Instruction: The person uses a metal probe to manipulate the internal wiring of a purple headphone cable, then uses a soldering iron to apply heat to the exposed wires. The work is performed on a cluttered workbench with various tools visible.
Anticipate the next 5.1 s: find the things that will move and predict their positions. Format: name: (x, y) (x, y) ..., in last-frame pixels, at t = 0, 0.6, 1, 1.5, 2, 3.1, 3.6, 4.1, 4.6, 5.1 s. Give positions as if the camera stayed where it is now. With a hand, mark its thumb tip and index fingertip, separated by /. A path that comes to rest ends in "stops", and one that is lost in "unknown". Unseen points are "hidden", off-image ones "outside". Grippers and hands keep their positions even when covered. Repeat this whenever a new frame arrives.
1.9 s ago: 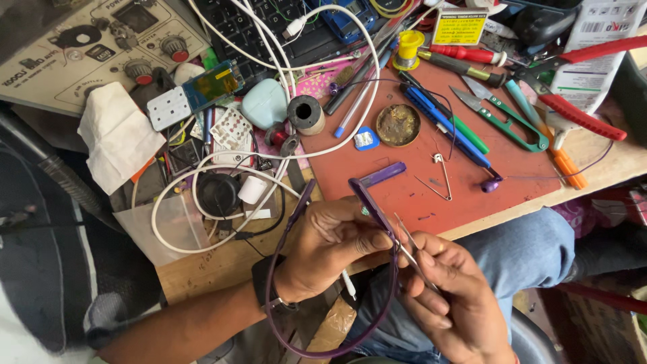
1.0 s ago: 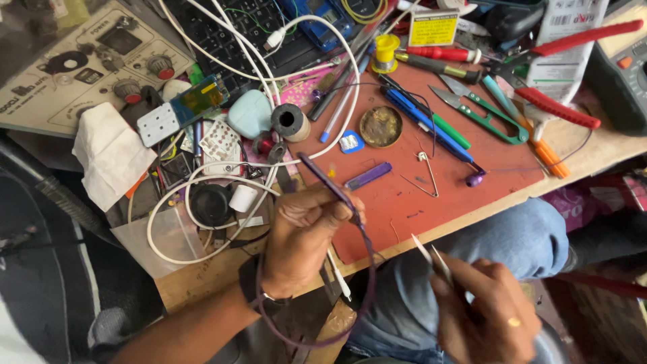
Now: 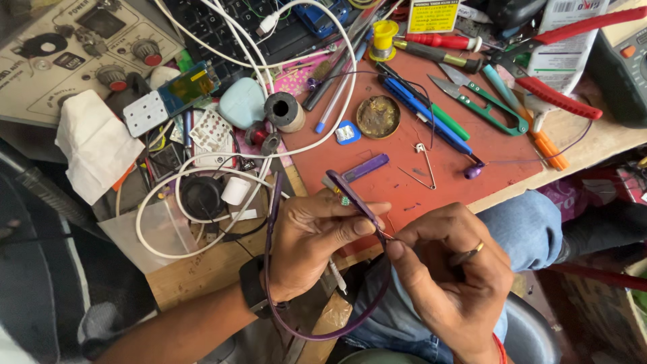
purple neckband headphones: (387, 263) (389, 260) (388, 260) (384, 259) (382, 259) (372, 264) (369, 260) (369, 256) (379, 256) (378, 256)
metal tweezers: (460, 258) (461, 251) (464, 250) (465, 256) (461, 255) (446, 252) (457, 241) (461, 257) (455, 262) (454, 260)
left hand: (366, 227)/(375, 210) (367, 228)/(377, 213) (369, 232)/(379, 215) (367, 231)/(377, 216) (370, 231)/(381, 218) (369, 230)/(371, 222) (373, 236)/(383, 213) (368, 228)/(381, 208) (369, 223)/(387, 205) (370, 227)/(387, 204)
right hand: (396, 244)/(410, 240) (400, 242)/(411, 237) (396, 246)/(410, 239) (389, 246)/(407, 239) (383, 245)/(400, 236) (374, 244)/(387, 238) (408, 226)/(412, 219) (402, 233)/(408, 226) (394, 236)/(402, 233) (392, 235)/(400, 230)

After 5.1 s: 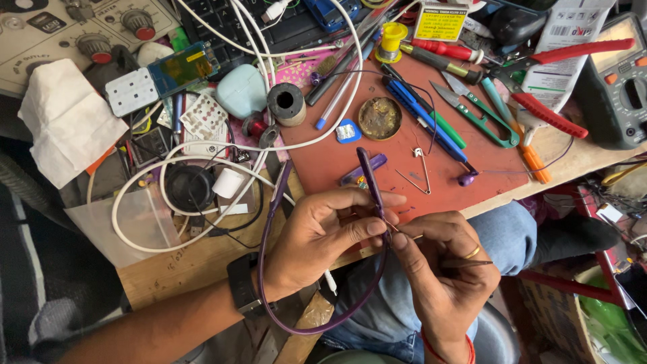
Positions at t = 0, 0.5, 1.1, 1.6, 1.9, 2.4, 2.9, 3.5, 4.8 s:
purple neckband headphones: (384, 257) (384, 256) (381, 256) (381, 251) (380, 253) (376, 251) (373, 250) (369, 250) (376, 238)
metal tweezers: (461, 264) (462, 255) (469, 244) (475, 241) (473, 239) (472, 236) (469, 236) (459, 243) (510, 185)
left hand: (378, 227)/(395, 206) (382, 230)/(394, 213) (385, 237)/(399, 214) (388, 231)/(394, 218) (389, 238)/(397, 222) (384, 232)/(391, 219) (382, 233)/(391, 217) (379, 227)/(386, 211) (379, 219)/(388, 197)
right hand: (399, 236)/(407, 232) (396, 238)/(406, 234) (399, 240)/(410, 234) (401, 237)/(414, 227) (404, 242)/(413, 236) (402, 238)/(409, 229) (399, 234)/(408, 227) (393, 221)/(399, 218) (513, 202)/(494, 169)

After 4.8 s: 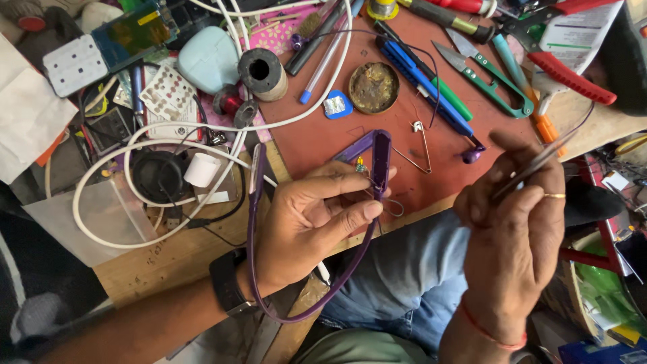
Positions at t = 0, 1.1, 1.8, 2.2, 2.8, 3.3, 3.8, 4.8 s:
metal tweezers: (530, 169) (459, 250) (455, 237) (452, 242) (446, 248) (464, 234) (460, 244) (461, 243)
left hand: (373, 211)/(383, 185) (372, 204)/(387, 183) (373, 205)/(392, 176) (372, 205)/(389, 183) (372, 211)/(384, 201) (372, 210)/(385, 192) (374, 212)/(385, 192) (376, 207)/(391, 183)
right hand: (533, 189)/(510, 149) (424, 240)/(436, 221) (429, 225)/(429, 217) (423, 226)/(425, 220) (424, 237)/(424, 224) (437, 236)/(439, 218) (423, 232)/(437, 217) (426, 232)/(432, 216)

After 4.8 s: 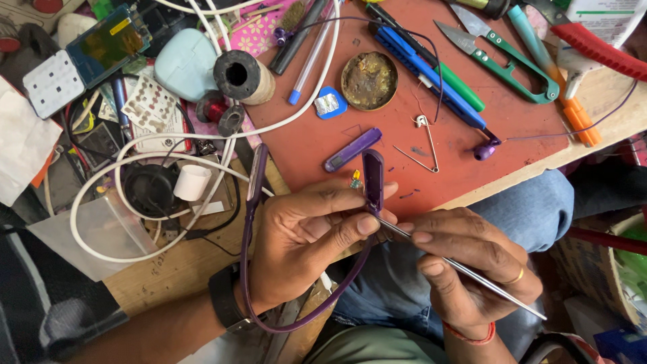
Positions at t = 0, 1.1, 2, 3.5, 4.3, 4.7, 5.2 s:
purple neckband headphones: (368, 247) (368, 245) (351, 248) (347, 246) (348, 246) (356, 243) (364, 247)
metal tweezers: (463, 269) (460, 266) (445, 268) (438, 296) (458, 291) (522, 272) (488, 253)
left hand: (367, 225)/(383, 197) (368, 225)/(385, 197) (359, 229)/(373, 212) (356, 225)/(363, 210) (359, 227)/(368, 215) (353, 221)/(369, 203) (359, 219)/(388, 189)
right hand: (421, 255)/(431, 235) (422, 256)/(428, 234) (403, 249)/(412, 233) (392, 239)/(403, 235) (420, 275)/(429, 249) (486, 264)/(497, 238) (436, 240)/(477, 227)

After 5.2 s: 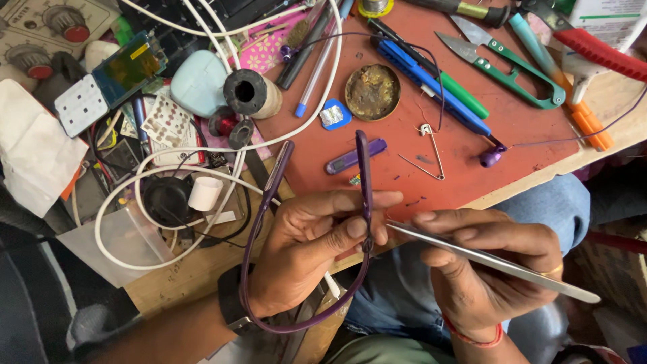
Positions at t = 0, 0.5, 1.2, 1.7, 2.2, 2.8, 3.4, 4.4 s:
purple neckband headphones: (366, 255) (371, 254) (351, 267) (335, 284) (338, 306) (318, 279) (334, 250) (335, 247)
metal tweezers: (492, 261) (504, 274) (499, 97) (426, 92) stops
left hand: (361, 228)/(389, 198) (364, 226)/(392, 197) (335, 237)/(358, 204) (314, 248)/(339, 210) (329, 282)/(356, 255) (314, 247)/(342, 220) (335, 222)/(366, 195) (343, 222)/(363, 209)
right hand: (436, 248)/(477, 235) (438, 248)/(505, 240) (479, 158)/(499, 131) (458, 139)/(492, 111) unknown

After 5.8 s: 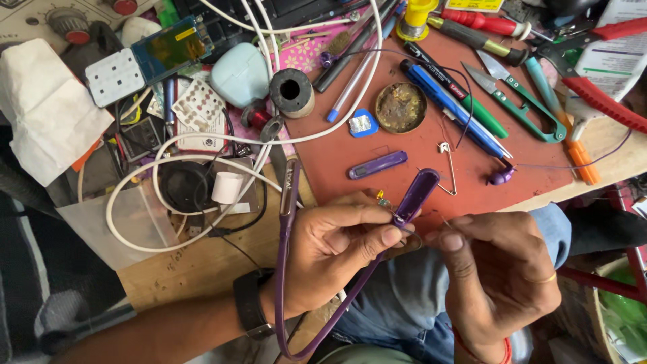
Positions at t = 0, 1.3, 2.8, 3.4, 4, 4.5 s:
purple neckband headphones: (378, 259) (378, 258) (384, 256) (380, 257) (375, 261) (358, 277)
thin metal needle: (444, 220) (429, 225) (417, 237) (429, 231) hidden hidden
left hand: (394, 236)/(405, 229) (392, 235)/(403, 226) (394, 235)/(407, 221) (392, 234)/(403, 221) (385, 242)/(405, 226) (380, 247)/(397, 240)
right hand: (449, 231)/(467, 224) (442, 221)/(464, 226) (401, 229)/(434, 263) (435, 231)/(472, 252) (449, 180)/(460, 161) (411, 238)/(396, 225)

